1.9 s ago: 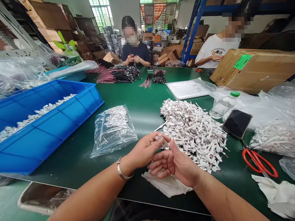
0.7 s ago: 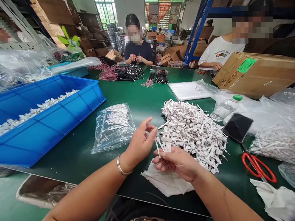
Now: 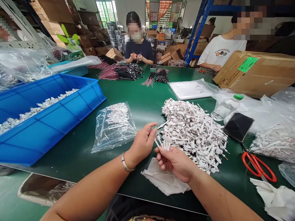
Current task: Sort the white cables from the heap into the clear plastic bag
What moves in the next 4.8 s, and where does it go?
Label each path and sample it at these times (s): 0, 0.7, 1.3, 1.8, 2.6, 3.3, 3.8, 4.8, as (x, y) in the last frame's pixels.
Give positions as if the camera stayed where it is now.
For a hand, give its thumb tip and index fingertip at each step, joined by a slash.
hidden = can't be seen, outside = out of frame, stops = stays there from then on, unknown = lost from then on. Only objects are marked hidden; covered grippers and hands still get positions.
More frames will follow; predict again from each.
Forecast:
bundle of short white cables: (163, 147) (162, 149) (161, 148) (159, 151) (159, 148) (157, 151) (158, 148) (160, 148)
left hand: (157, 130)/(158, 125) (162, 134)/(163, 131) (162, 133)/(162, 129) (162, 136)/(162, 139) (158, 127)/(160, 132) (160, 133)/(163, 136) (154, 124)/(157, 132) (161, 132)/(162, 128)
right hand: (159, 147)/(155, 152) (158, 150)/(153, 155) (158, 152)/(152, 155) (157, 153)/(156, 165) (157, 152)/(151, 156) (155, 156)/(149, 161) (157, 152)/(151, 157) (158, 151)/(151, 156)

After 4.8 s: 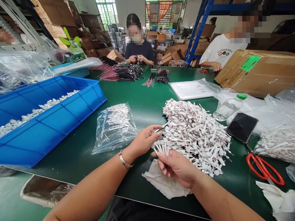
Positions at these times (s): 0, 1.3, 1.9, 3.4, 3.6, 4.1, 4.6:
bundle of short white cables: (162, 149) (163, 145) (163, 146) (156, 134) (158, 132) (157, 132) (156, 130)
single white cable: hidden hidden hidden (182, 135) (208, 156) outside outside
left hand: (162, 133)/(163, 129) (171, 149)/(177, 148) (171, 147)/(179, 150) (163, 135)/(163, 138) (165, 135)/(164, 136) (167, 135)/(164, 135) (165, 133)/(162, 132)
right hand: (159, 153)/(153, 157) (160, 149)/(162, 163) (158, 153)/(161, 164) (188, 136)/(183, 133) (216, 161)/(208, 154) outside outside

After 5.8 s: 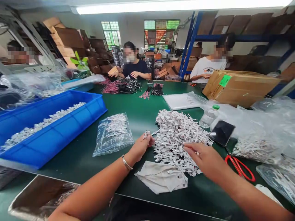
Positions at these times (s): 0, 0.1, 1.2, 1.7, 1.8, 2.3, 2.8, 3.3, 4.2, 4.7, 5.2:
bundle of short white cables: (146, 135) (147, 140) (130, 183) (118, 190) (114, 193) (112, 182) (122, 153) hidden hidden hidden hidden
single short white cable with connector: (155, 133) (155, 133) (155, 133) (155, 133) (155, 133) (155, 133) (155, 133) (155, 133) (155, 133) (153, 135) (153, 140)
left hand: (152, 135)/(154, 140) (153, 137)/(156, 140) (134, 172)/(148, 169) (124, 192)/(136, 173) (121, 195)/(135, 177) (111, 183)/(124, 181) (118, 156)/(122, 155) (116, 139)/(118, 140) (125, 137)/(120, 130) (148, 142)/(147, 140) (152, 140)/(153, 140)
right hand: (189, 148)/(185, 146) (165, 155)/(161, 154) (128, 182)/(130, 196) (112, 206)/(115, 212) (108, 209)/(114, 218) (108, 192)/(109, 206) (128, 141)/(129, 141) (128, 136)/(129, 137) (123, 163)/(125, 154) (154, 157)/(151, 155) (170, 146)/(169, 134)

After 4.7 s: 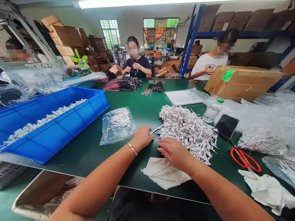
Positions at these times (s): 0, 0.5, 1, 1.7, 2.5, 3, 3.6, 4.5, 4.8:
single short white cable with connector: (156, 130) (158, 133) (165, 138) (167, 138) (140, 139) (134, 143) stops
left hand: (152, 136)/(151, 134) (157, 132)/(158, 133) (162, 137)/(163, 136) (163, 134)/(164, 140) (138, 136)/(138, 138) (162, 140)/(167, 140) (172, 135)/(171, 136) (168, 143)/(165, 144) (168, 132)/(163, 139)
right hand: (160, 149)/(157, 148) (176, 138)/(175, 126) (174, 141)/(171, 134) (175, 139)/(171, 137) (182, 131)/(180, 132) (185, 130)/(182, 130) (178, 135)/(172, 128) (167, 143)/(168, 130) (166, 145)/(168, 131)

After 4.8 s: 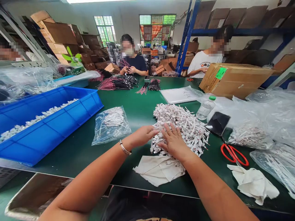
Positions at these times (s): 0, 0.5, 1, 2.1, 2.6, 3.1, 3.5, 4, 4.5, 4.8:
bundle of short white cables: hidden (154, 129) (150, 130) (136, 147) (134, 151) (161, 147) (156, 146) stops
left hand: (159, 131)/(154, 138) (156, 127)/(156, 134) (153, 127)/(152, 134) (142, 147)/(144, 151) (140, 146)/(143, 147) (167, 150)/(176, 152) (164, 142)/(169, 141) (161, 141)/(167, 144) stops
right hand: (159, 143)/(161, 130) (156, 144)/(159, 153) (175, 130)/(178, 124) (159, 147)/(152, 141) (161, 140)/(154, 142) (153, 160)/(148, 148) (150, 152)/(149, 161) (152, 148)/(150, 156) stops

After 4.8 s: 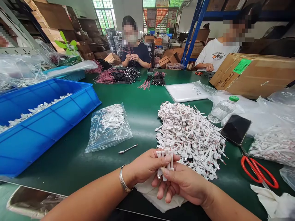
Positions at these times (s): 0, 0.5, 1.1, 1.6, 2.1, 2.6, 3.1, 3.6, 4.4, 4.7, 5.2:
bundle of short white cables: (165, 163) (167, 159) (167, 162) (166, 159) (168, 160) (165, 162) (165, 163) (144, 131) (142, 127) (141, 127) (163, 160)
left hand: (171, 157)/(178, 160) (170, 155)/(175, 161) (170, 154)/(167, 167) (169, 153)/(166, 166) (171, 157)/(166, 170) (176, 167)/(179, 161) (176, 166)/(181, 164) (152, 129)/(155, 129) (148, 126)/(150, 125) (148, 125)/(149, 125) (173, 164)/(184, 159)
right hand: (162, 169)/(155, 177) (164, 164)/(158, 168) (169, 152)/(155, 160) (163, 165)/(157, 163) (162, 166)/(156, 160) (159, 175)/(156, 181) (157, 177)/(155, 176) (157, 182)/(151, 177) (158, 181)/(153, 177) (158, 181)/(152, 177) (161, 170)/(154, 160)

